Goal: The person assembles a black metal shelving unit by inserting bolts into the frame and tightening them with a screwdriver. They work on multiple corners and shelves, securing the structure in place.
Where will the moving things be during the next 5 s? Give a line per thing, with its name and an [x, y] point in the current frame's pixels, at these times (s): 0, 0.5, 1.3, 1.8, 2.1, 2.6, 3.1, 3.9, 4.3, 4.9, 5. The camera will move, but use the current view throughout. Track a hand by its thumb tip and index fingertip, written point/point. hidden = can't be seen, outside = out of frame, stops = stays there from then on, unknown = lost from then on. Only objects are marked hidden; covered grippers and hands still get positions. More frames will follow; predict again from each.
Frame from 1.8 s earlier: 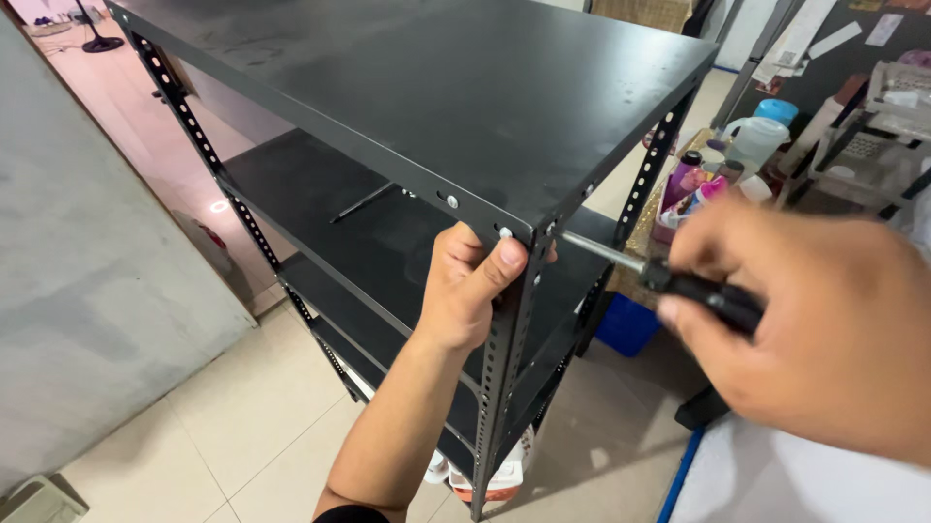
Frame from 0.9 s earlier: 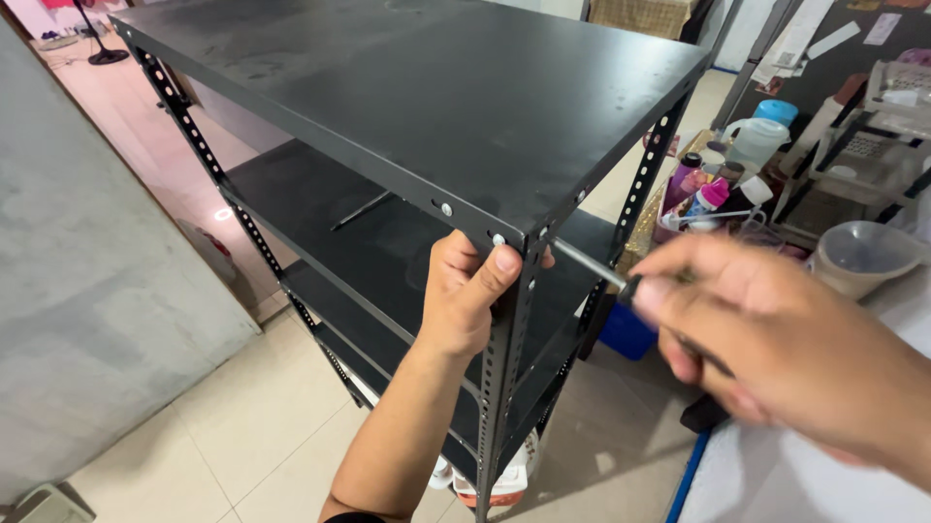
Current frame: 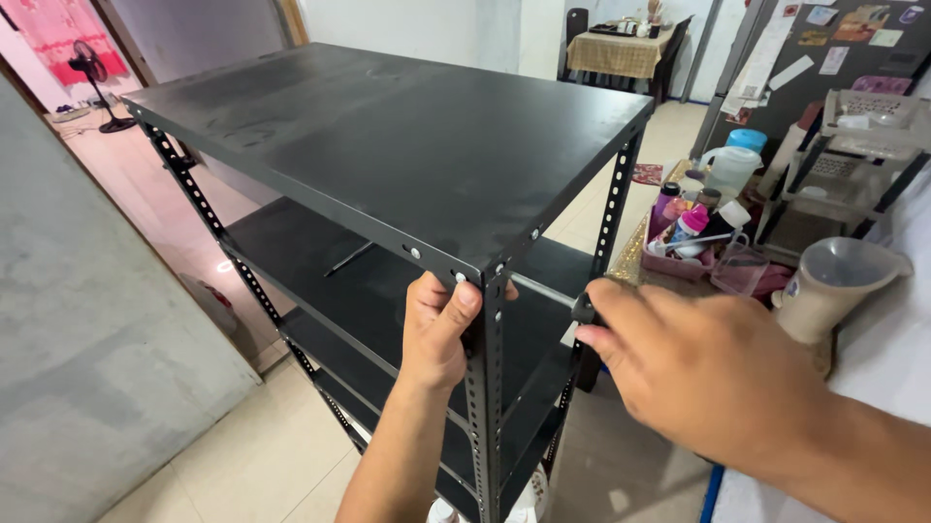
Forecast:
black-handled screwdriver: [585, 308] [630, 270] [625, 263] [634, 248] [632, 257] [627, 258] [624, 265] [615, 278] [620, 262] [625, 263] [629, 259]
left hand: [469, 293]/[491, 283] [500, 299]/[521, 232] [519, 295]/[525, 232] [517, 294]/[519, 226] [520, 292]/[521, 228] [513, 295]/[517, 240] [519, 290]/[514, 230] [516, 297]/[514, 231] [510, 313]/[514, 232] [511, 301]/[514, 227] [514, 296]/[511, 226]
right hand: [593, 342]/[606, 292] [647, 310]/[639, 260] [653, 299]/[629, 258] [660, 288]/[640, 263] [667, 297]/[627, 264] [664, 306]/[626, 269] [666, 304]/[626, 268] [633, 287]/[635, 265] [644, 273]/[647, 250] [638, 267]/[646, 271] [649, 277]/[651, 258]

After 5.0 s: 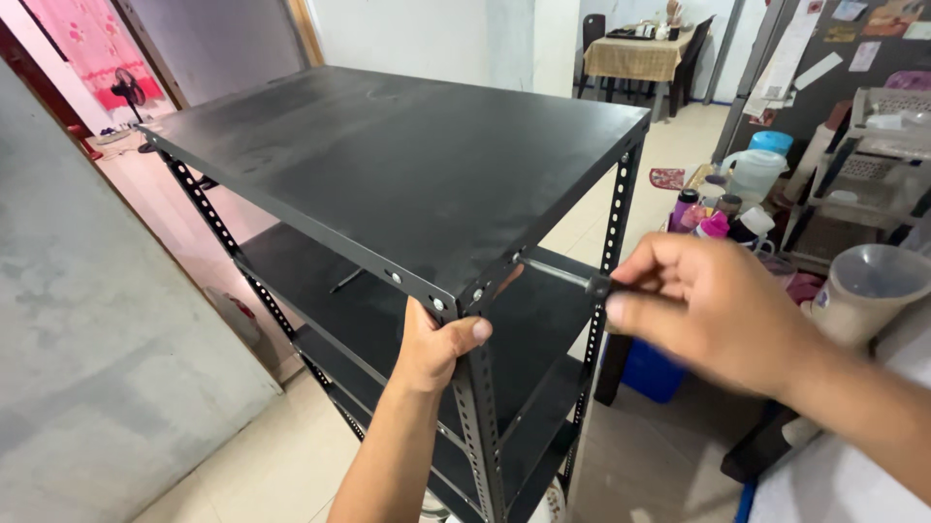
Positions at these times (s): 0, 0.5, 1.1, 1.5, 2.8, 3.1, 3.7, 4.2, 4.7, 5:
black-handled screwdriver: [599, 288] [611, 297] [578, 294] [601, 316] [671, 449] [632, 363] [565, 323] [515, 293] stops
left hand: [486, 324]/[488, 251] [494, 322]/[494, 262] [479, 324]/[487, 264] [436, 307]/[455, 275] [414, 322]/[422, 321] [422, 326]/[425, 324] [434, 281]/[431, 261] [430, 265]/[429, 257] [324, 373]/[317, 368] outside/[471, 518]
right hand: [618, 307]/[623, 286] [600, 306]/[607, 289] [572, 302]/[587, 310] [616, 336]/[627, 307] [678, 452]/[666, 447] [633, 383]/[628, 357] [507, 316]/[518, 311] [579, 345]/[579, 340] [554, 445]/[540, 400] [561, 410]/[555, 401]

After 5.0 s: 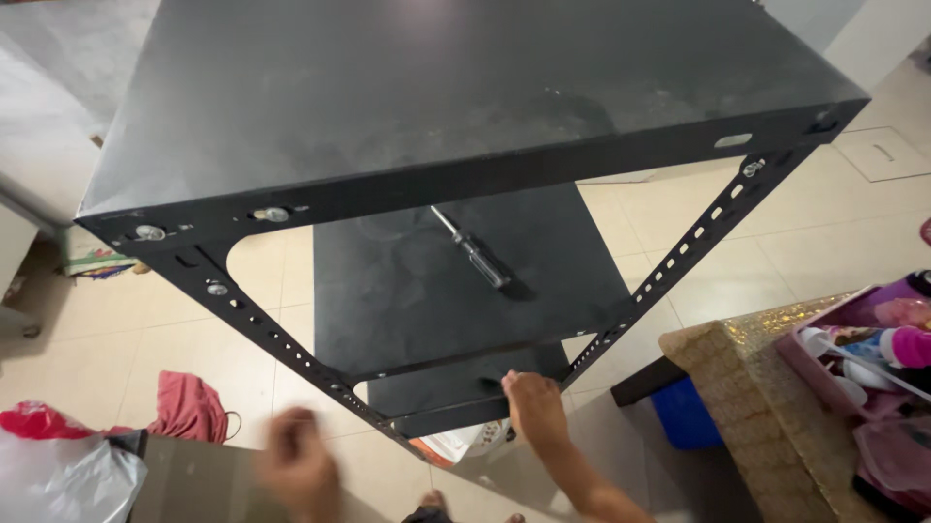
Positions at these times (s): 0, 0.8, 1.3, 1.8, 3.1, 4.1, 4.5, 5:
black corner bracket: [493, 384] [458, 453] [425, 454] [647, 173] [774, 139] [776, 149] [779, 140] [783, 140]
silver bolt: hidden hidden hidden [715, 314] [847, 117] [822, 107] [833, 106] [831, 108]
left hand: [304, 416]/[306, 411] [466, 454]/[466, 444] [431, 459]/[435, 440] [657, 182]/[661, 150] [765, 152]/[779, 120] [736, 183]/[750, 152] [476, 57]/[464, 41] [498, 85]/[491, 78]
right hand: [506, 386]/[506, 375] [443, 190]/[447, 185] [436, 180]/[441, 168] [718, 321]/[721, 300] [850, 126]/[885, 119] [839, 105]/[837, 77] [841, 103]/[847, 109] [840, 109]/[845, 115]

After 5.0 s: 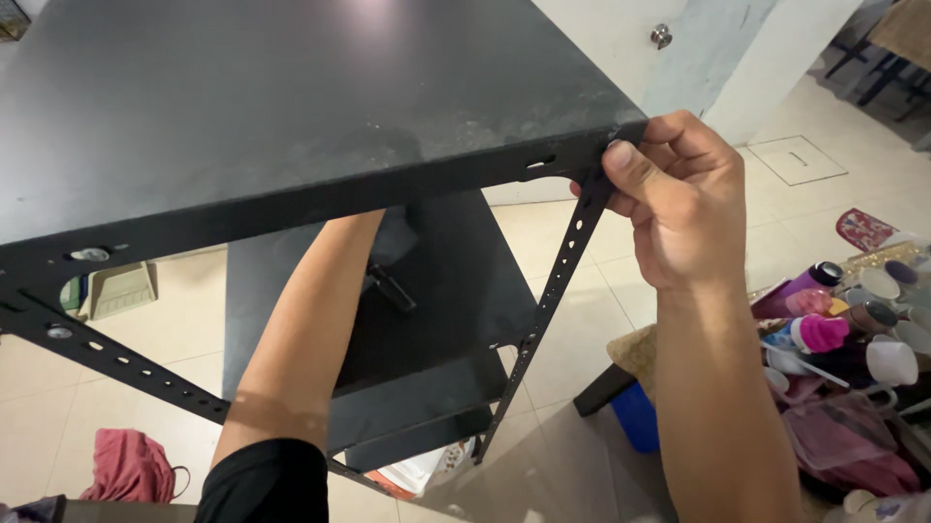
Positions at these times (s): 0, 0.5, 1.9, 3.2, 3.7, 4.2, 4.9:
left hand: [401, 124]/[396, 118] [527, 134]/[539, 144] [558, 134]/[564, 144] [545, 127]/[547, 139] [567, 131]/[564, 142] [568, 136]/[570, 149] [568, 204]/[563, 184]

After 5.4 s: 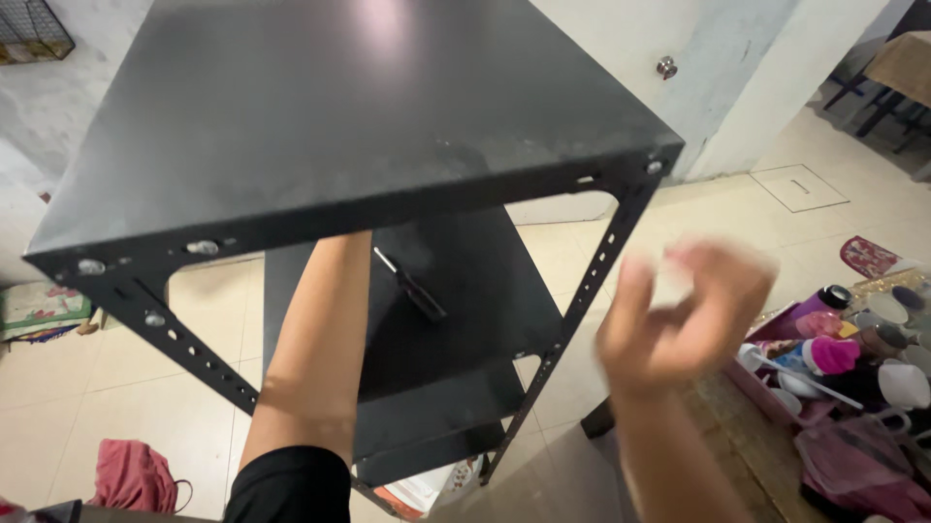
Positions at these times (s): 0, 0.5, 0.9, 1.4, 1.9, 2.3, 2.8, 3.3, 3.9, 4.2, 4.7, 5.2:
left hand: [372, 154]/[365, 147] [370, 196]/[364, 187] [379, 195]/[371, 187] [357, 206]/[350, 200] [360, 203]/[352, 198] [464, 168]/[484, 166] [530, 184]/[567, 170] [544, 172]/[570, 152] [550, 153]/[574, 144] [550, 154]/[576, 146] [549, 164]/[574, 154] [531, 140]/[577, 135]
right hand: [642, 246]/[670, 250] [441, 211]/[452, 210] [412, 199]/[422, 194] [419, 187]/[429, 178] [402, 195]/[409, 179] [532, 287]/[538, 280] [617, 177]/[611, 174] [604, 182]/[632, 151] [598, 169]/[629, 143] stops

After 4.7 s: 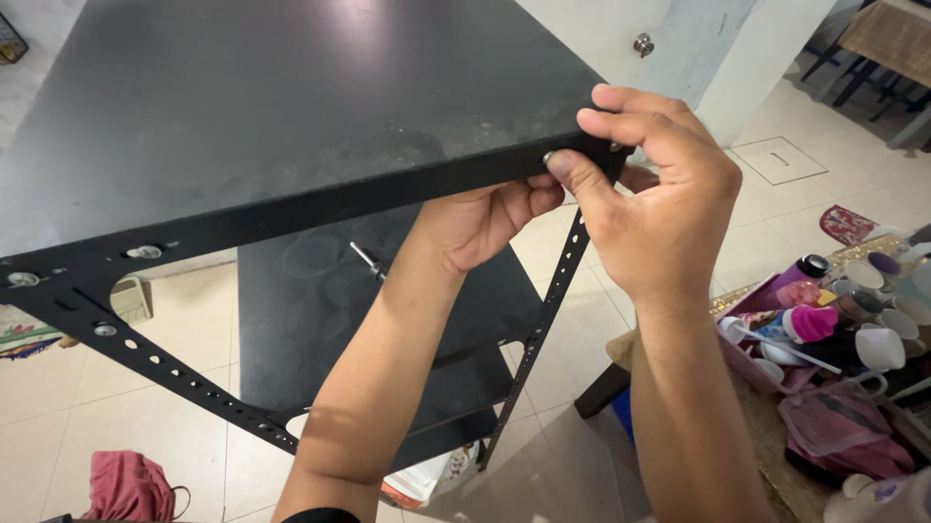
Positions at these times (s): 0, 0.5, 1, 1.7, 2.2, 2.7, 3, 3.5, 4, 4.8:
left hand: [513, 149]/[539, 137] [492, 124]/[541, 117] [518, 161]/[544, 146] [513, 147]/[535, 143] [512, 144]/[533, 146] [528, 159]/[540, 145] [347, 90]/[357, 85] [325, 163]/[325, 164] [344, 140]/[340, 139] [390, 160]/[382, 153]
right hand: [557, 148]/[584, 116] [558, 150]/[584, 119] [563, 150]/[586, 121] [565, 151]/[591, 122] [566, 150]/[591, 121] [567, 153]/[596, 125] [575, 185]/[606, 150] [431, 273]/[435, 255] [423, 236]/[430, 222] [512, 331]/[516, 322]

